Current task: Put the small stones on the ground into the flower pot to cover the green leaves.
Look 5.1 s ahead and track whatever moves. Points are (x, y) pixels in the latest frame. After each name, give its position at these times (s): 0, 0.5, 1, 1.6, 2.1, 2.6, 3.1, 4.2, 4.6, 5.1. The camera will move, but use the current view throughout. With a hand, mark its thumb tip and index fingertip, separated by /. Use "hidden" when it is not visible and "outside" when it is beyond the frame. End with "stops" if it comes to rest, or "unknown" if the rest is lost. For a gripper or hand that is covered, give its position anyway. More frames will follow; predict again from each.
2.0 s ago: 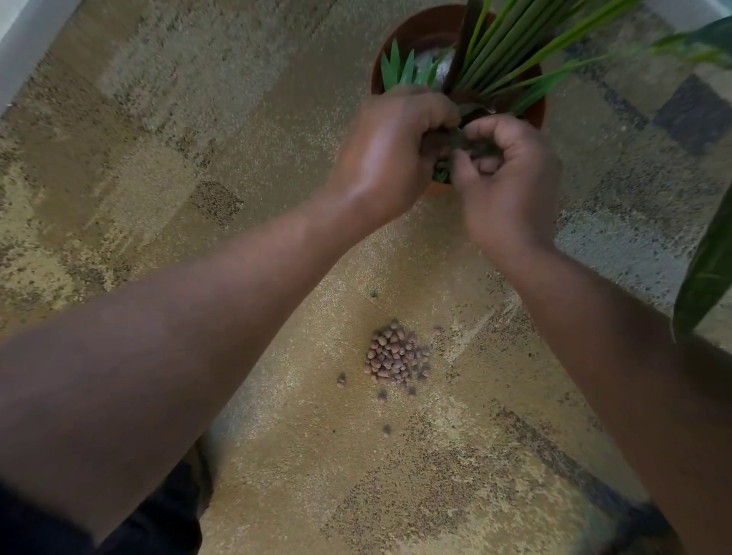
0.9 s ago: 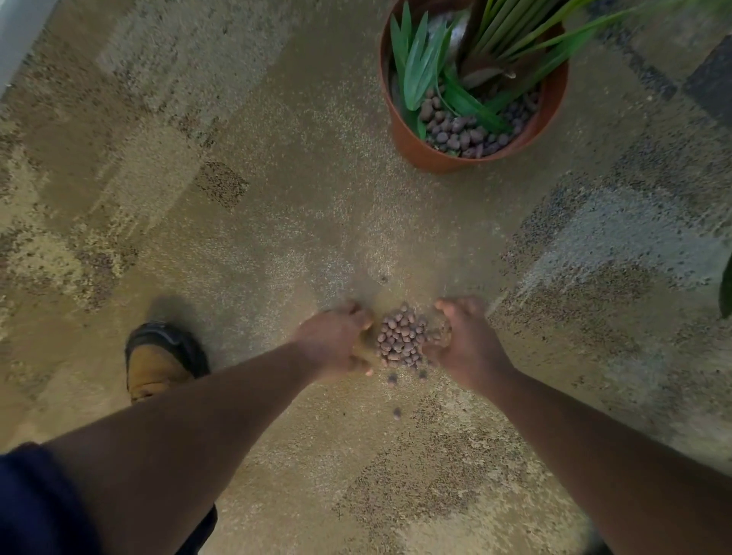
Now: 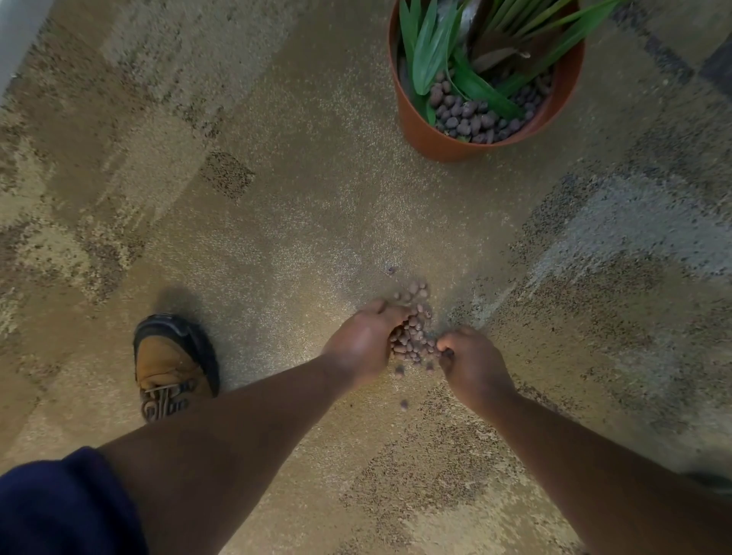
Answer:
handful of small brown stones: (414, 338) (438, 331) (438, 331) (433, 306) (474, 113) hidden hidden hidden hidden hidden
handful of small brown stones: hidden hidden hidden hidden (426, 281) (426, 281) (417, 282) (449, 306) (463, 307) (467, 240)
left hand: (381, 338)/(409, 309) (389, 335)/(403, 325) (383, 323)/(396, 326) (400, 291)/(412, 293) (434, 96)/(448, 74) (412, 177)/(433, 147) (403, 272)/(429, 254) (399, 294)/(414, 290) (386, 279)/(390, 276) (385, 266)/(386, 274)
right hand: (445, 356)/(439, 350) (440, 334)/(440, 325) (440, 332)/(441, 324) (436, 306)/(432, 295) (469, 128)/(484, 97) (470, 218)/(460, 206) (417, 297)/(413, 277) (450, 312)/(448, 307) (462, 313)/(462, 314) (460, 254)/(463, 250)

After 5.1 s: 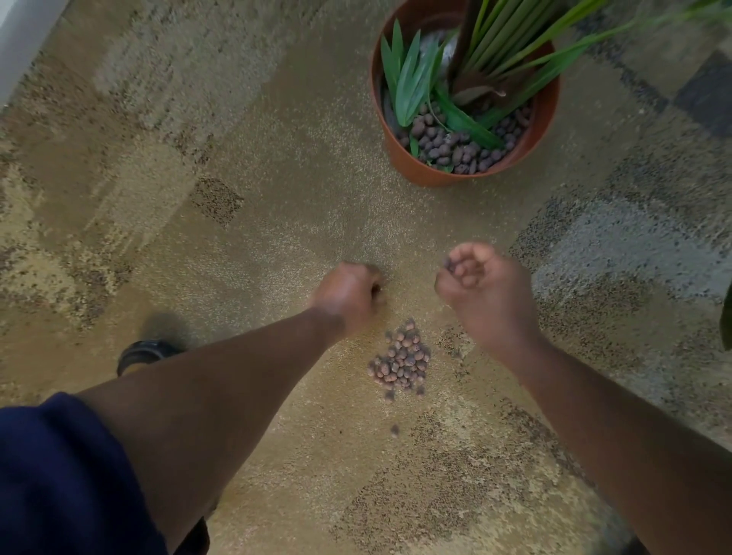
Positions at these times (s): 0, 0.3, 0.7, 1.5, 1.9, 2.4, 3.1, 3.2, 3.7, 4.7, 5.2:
handful of small brown stones: (452, 267) (473, 142) (433, 141) hidden hidden hidden hidden hidden hidden hidden hidden
handful of small brown stones: hidden hidden hidden hidden (410, 359) (417, 364) (428, 341) (435, 316) (468, 126) hidden hidden
left hand: (374, 290)/(374, 298) (449, 153)/(447, 152) (427, 149)/(424, 132) (403, 334)/(409, 298) (406, 356)/(418, 328) (408, 354)/(428, 340) (395, 346)/(410, 348) (389, 339)/(403, 337) (436, 144)/(442, 129) (391, 368)/(395, 349) (382, 365)/(394, 354)
right hand: (445, 280)/(448, 277) (472, 153)/(484, 138) (485, 215)/(487, 203) (503, 322)/(497, 320) (419, 368)/(431, 346) (422, 359)/(420, 362) (430, 341)/(428, 332) (433, 324)/(431, 311) (455, 142)/(467, 117) (418, 361)/(417, 327) (420, 365)/(414, 352)

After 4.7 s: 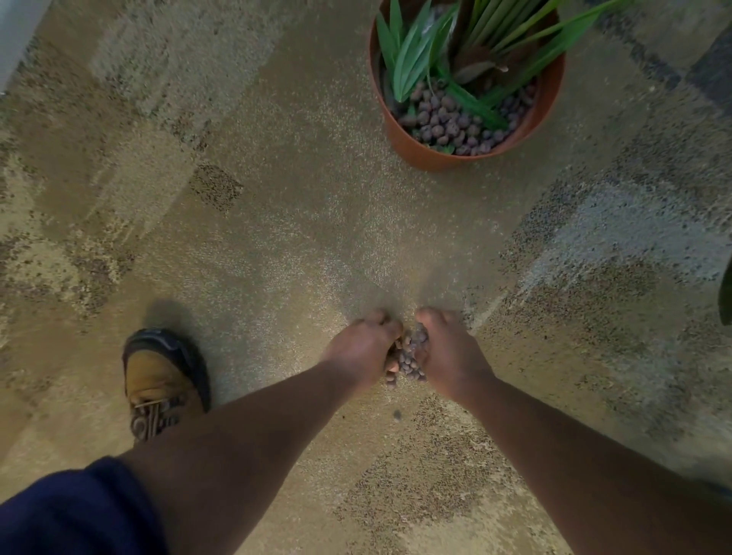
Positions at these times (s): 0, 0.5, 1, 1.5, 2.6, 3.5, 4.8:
handful of small brown stones: (408, 349) (406, 354) (420, 336) (464, 125) hidden hidden hidden
handful of small brown stones: hidden hidden hidden hidden (406, 359) (409, 284) hidden
left hand: (393, 355)/(397, 336) (384, 351)/(396, 340) (388, 322)/(401, 318) (432, 115)/(437, 105) (390, 372)/(392, 338) (400, 283)/(404, 284) (353, 426)/(343, 408)
right hand: (420, 347)/(419, 314) (422, 352)/(416, 338) (431, 336)/(426, 336) (469, 136)/(468, 129) (405, 385)/(416, 362) (426, 299)/(428, 287) (390, 416)/(406, 413)

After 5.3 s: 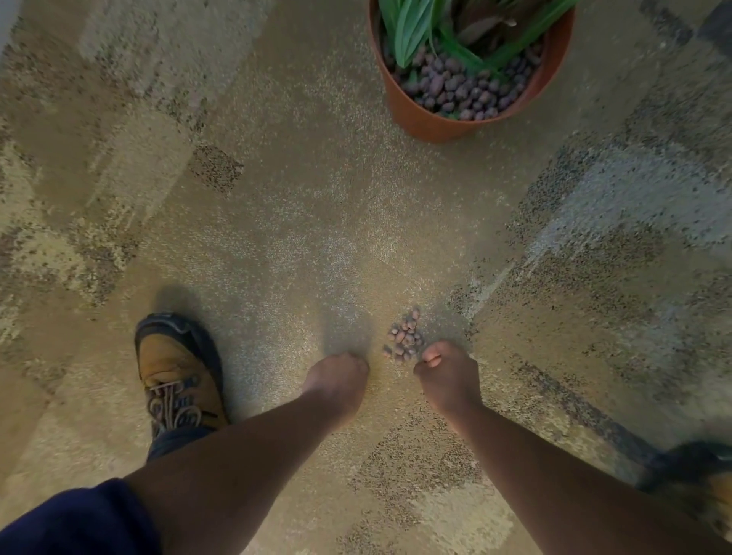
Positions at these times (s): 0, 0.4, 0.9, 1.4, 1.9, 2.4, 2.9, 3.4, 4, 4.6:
handful of small brown stones: hidden (407, 335) (410, 322) (444, 207) (460, 91) hidden hidden hidden hidden hidden
handful of small brown stones: hidden hidden hidden (398, 342) (398, 342) (403, 339) (399, 351) (389, 348) (472, 77) hidden
left hand: (345, 375)/(348, 380) (385, 342)/(391, 345) (398, 318)/(407, 319) (435, 208)/(437, 201) (414, 105)/(420, 92) (395, 340)/(404, 314) (384, 353)/(398, 343) (381, 346)/(397, 334) (439, 82)/(453, 65) (378, 292)/(386, 285)
right hand: (420, 365)/(421, 360) (417, 334)/(421, 331) (417, 328)/(416, 318) (449, 217)/(453, 199) (472, 124)/(485, 86) (398, 336)/(406, 304) (404, 348)/(401, 339) (405, 368)/(394, 346) (478, 99)/(489, 76) (423, 317)/(425, 314)

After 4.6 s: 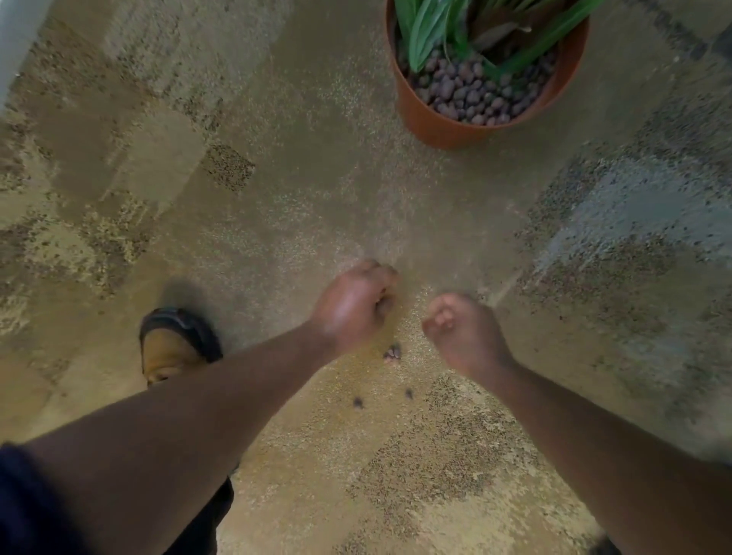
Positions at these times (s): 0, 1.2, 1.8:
handful of small brown stones: (392, 354) (393, 354) (502, 60)
left hand: (384, 294)/(392, 287) (391, 353)/(403, 353) (473, 72)/(494, 51)
right hand: (428, 321)/(430, 318) (399, 363)/(398, 346) (490, 94)/(495, 57)

